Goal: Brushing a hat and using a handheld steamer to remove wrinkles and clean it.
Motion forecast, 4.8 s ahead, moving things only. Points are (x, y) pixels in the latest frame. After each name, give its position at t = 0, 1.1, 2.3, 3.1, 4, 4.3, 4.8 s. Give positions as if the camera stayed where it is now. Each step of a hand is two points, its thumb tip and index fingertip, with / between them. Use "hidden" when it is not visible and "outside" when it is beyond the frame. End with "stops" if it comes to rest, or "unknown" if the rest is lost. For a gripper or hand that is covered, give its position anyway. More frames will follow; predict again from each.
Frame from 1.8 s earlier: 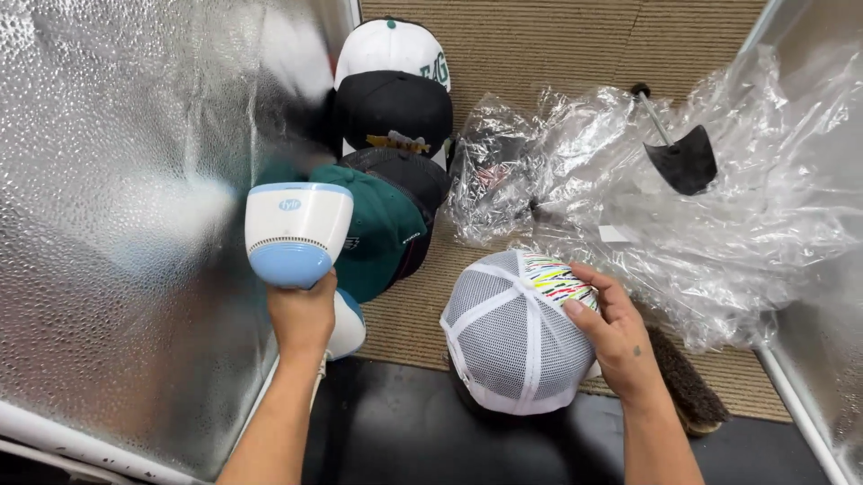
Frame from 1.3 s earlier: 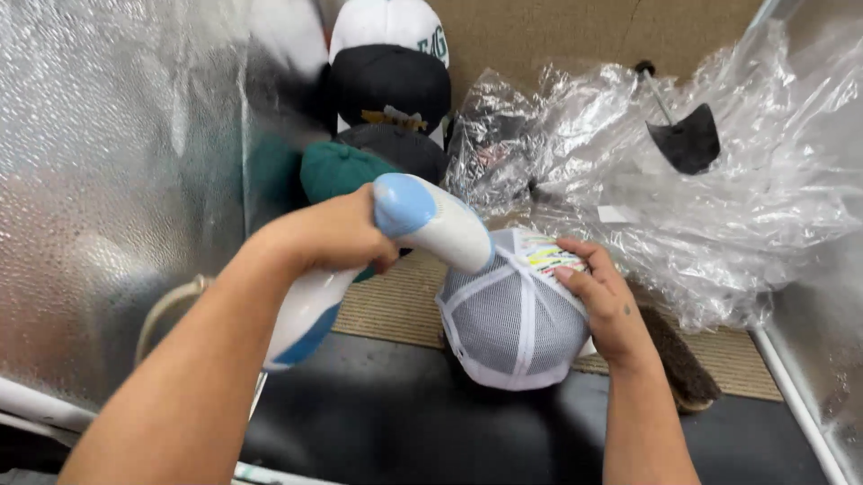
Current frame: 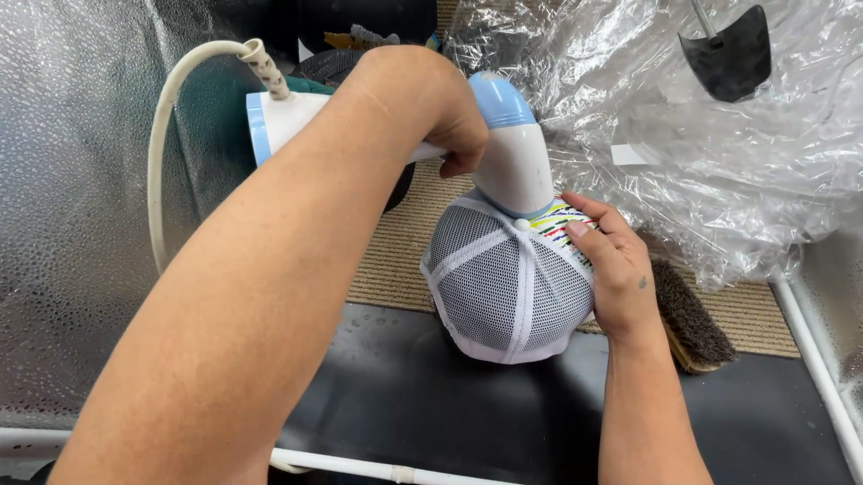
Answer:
white and blue handheld steamer: (411, 132) (322, 175) (327, 196) (297, 243) (473, 259) (337, 298) (476, 276)
white mesh cap with colorful front: (512, 276) (513, 273) (513, 274) (515, 271) (527, 271) stops
left hand: (446, 172)/(432, 145) (356, 208)/(352, 178) (358, 214)/(355, 180) (357, 240)/(365, 194) (579, 313)/(586, 264) (428, 302)/(416, 259) (566, 332)/(575, 287)
right hand: (574, 228)/(565, 198) (574, 225)/(567, 192) (577, 227)/(567, 193) (571, 226)/(565, 196) (540, 198)/(524, 176) stops

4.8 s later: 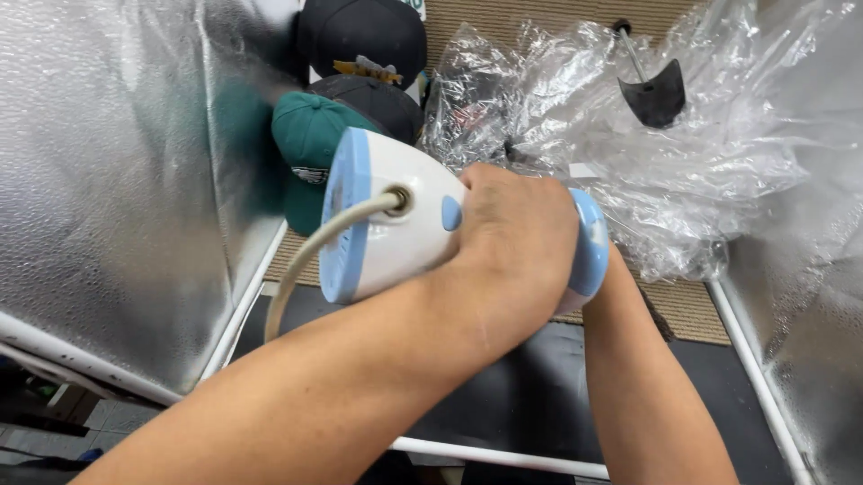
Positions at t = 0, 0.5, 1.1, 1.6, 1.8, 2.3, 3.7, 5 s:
white and blue handheld steamer: (452, 229) (338, 319) (340, 335) (386, 260) (447, 267) (460, 288) (373, 240) (329, 281)
white mesh cap with colorful front: (497, 256) (492, 254) (491, 252) (500, 246) (499, 228) (485, 237) (500, 256) (492, 267)
left hand: (521, 275)/(529, 243) (358, 311)/(374, 270) (366, 318)/(377, 291) (472, 262)/(480, 208) (524, 294)/(532, 219) (542, 299)/(551, 262) (450, 238)/(447, 210) (377, 282)/(342, 232)

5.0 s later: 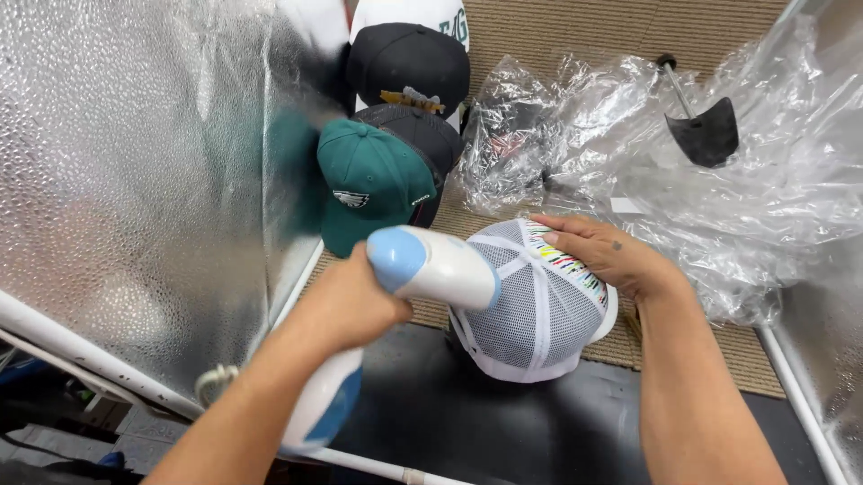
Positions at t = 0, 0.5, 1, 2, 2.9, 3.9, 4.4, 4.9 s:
white and blue handheld steamer: (371, 307) (398, 199) (405, 182) (419, 176) (350, 235) (369, 286) (422, 282) (438, 342)
white mesh cap with colorful front: (533, 299) (529, 296) (527, 299) (526, 295) (525, 295) (521, 294) (529, 291) (552, 283)
left hand: (420, 312)/(384, 257) (433, 224)/(430, 183) (434, 211)/(426, 166) (445, 204)/(444, 153) (381, 261)/(377, 215) (403, 277)/(393, 265) (444, 260)/(447, 251) (466, 330)/(470, 303)
right hand: (544, 238)/(536, 216) (558, 229)/(538, 211) (559, 231)/(535, 214) (565, 233)/(537, 216) (556, 231)/(534, 217) (571, 213)/(563, 205) (603, 328)/(611, 298) (614, 266)/(603, 242)

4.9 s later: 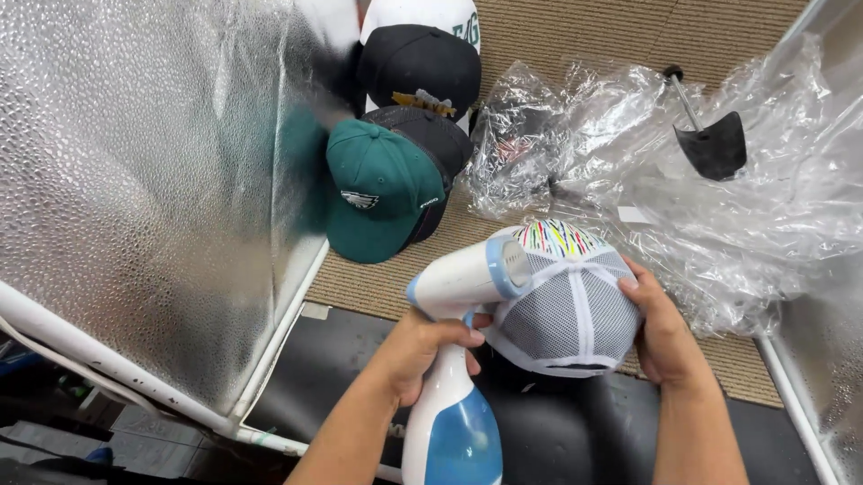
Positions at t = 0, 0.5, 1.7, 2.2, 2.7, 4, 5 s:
white and blue handheld steamer: (450, 353) (427, 384) (397, 378) (397, 372) (391, 374) (437, 343) (425, 371)
left hand: (479, 341)/(482, 314) (463, 352)/(437, 346) (458, 342)/(433, 328) (458, 331)/(434, 326) (453, 335)/(432, 334) (499, 306)/(501, 296) (442, 366)/(463, 373)
right hand: (624, 281)/(610, 256) (549, 216)/(553, 232) (557, 224)/(548, 229) (553, 220)/(549, 228) (558, 221)/(551, 227) (561, 225)/(561, 254) (562, 222)/(552, 247)

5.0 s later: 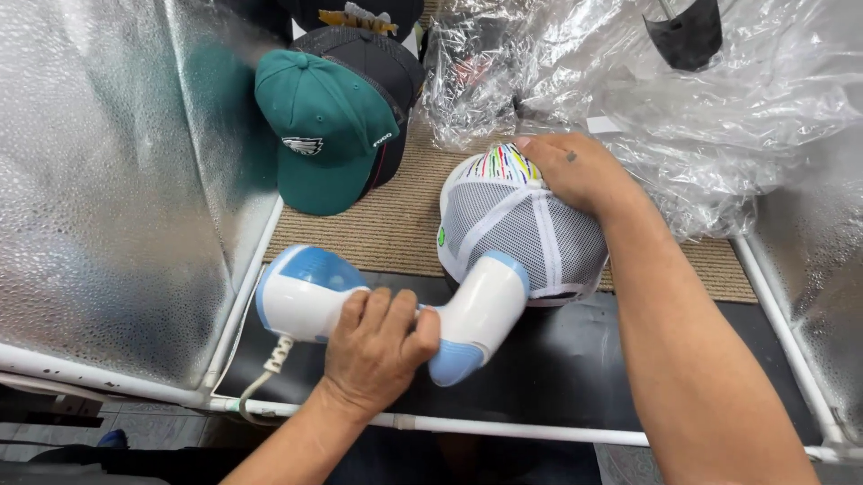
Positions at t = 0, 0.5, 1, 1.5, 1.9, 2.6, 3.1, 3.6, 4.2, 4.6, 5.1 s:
white and blue handheld steamer: (384, 317) (378, 305) (404, 266) (359, 331) (369, 309) (354, 224) (350, 287) (436, 271) (351, 251) (424, 232) (418, 231)
white mesh cap with colorful front: (522, 222) (523, 223) (521, 221) (522, 224) (522, 225) (518, 225) (530, 226) (531, 231) (528, 227) (531, 237) (531, 241)
left hand: (404, 309)/(424, 314) (388, 302)/(410, 306) (475, 259)/(492, 204) (410, 325)/(375, 277) (411, 283)/(395, 279) (423, 199)/(366, 162) (421, 268)/(350, 209) (462, 238)/(442, 219) (427, 260)/(387, 199) (490, 215)/(489, 172) (482, 218)/(492, 174)
right hand: (521, 138)/(516, 169) (522, 137)/(516, 169) (520, 142)/(532, 179) (522, 132)/(516, 147) (517, 136)/(510, 149) (522, 134)/(516, 143) (577, 152)/(553, 146) (615, 191)/(591, 185) (558, 132)/(552, 123) (547, 142)/(518, 145) (544, 144)/(521, 147)

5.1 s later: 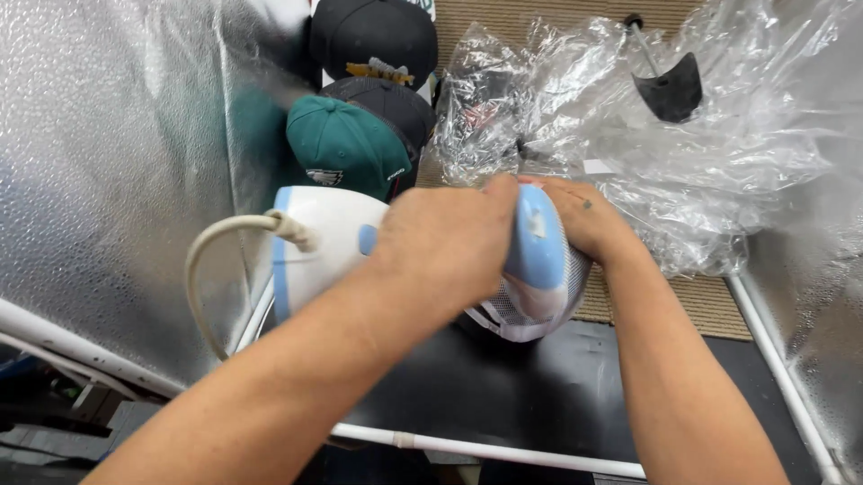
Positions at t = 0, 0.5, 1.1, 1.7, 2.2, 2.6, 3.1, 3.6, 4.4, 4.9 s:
white and blue handheld steamer: (421, 253) (432, 254) (369, 262) (444, 308) (409, 260) (356, 276) (414, 268) (420, 254) (340, 243) (336, 254)
white mesh cap with colorful front: (526, 269) (525, 268) (516, 262) (520, 256) (512, 251) (512, 250) (514, 252) (521, 252) (509, 250) (507, 251)
left hand: (478, 244)/(487, 205) (495, 245)/(502, 205) (416, 245)/(391, 209) (475, 286)/(457, 263) (438, 238)/(429, 228) (401, 276)/(399, 229) (474, 259)/(491, 216) (481, 238)/(495, 207) (394, 257)/(372, 190) (390, 269)/(367, 198)
right hand: (538, 182)/(518, 185) (530, 181)/(510, 174) (523, 202)/(518, 178) (545, 181)/(541, 175) (532, 196)/(559, 207) (514, 176)/(509, 172) (525, 178)/(510, 175) (530, 182)/(516, 185) (529, 177)/(513, 172) (525, 178)/(513, 172)

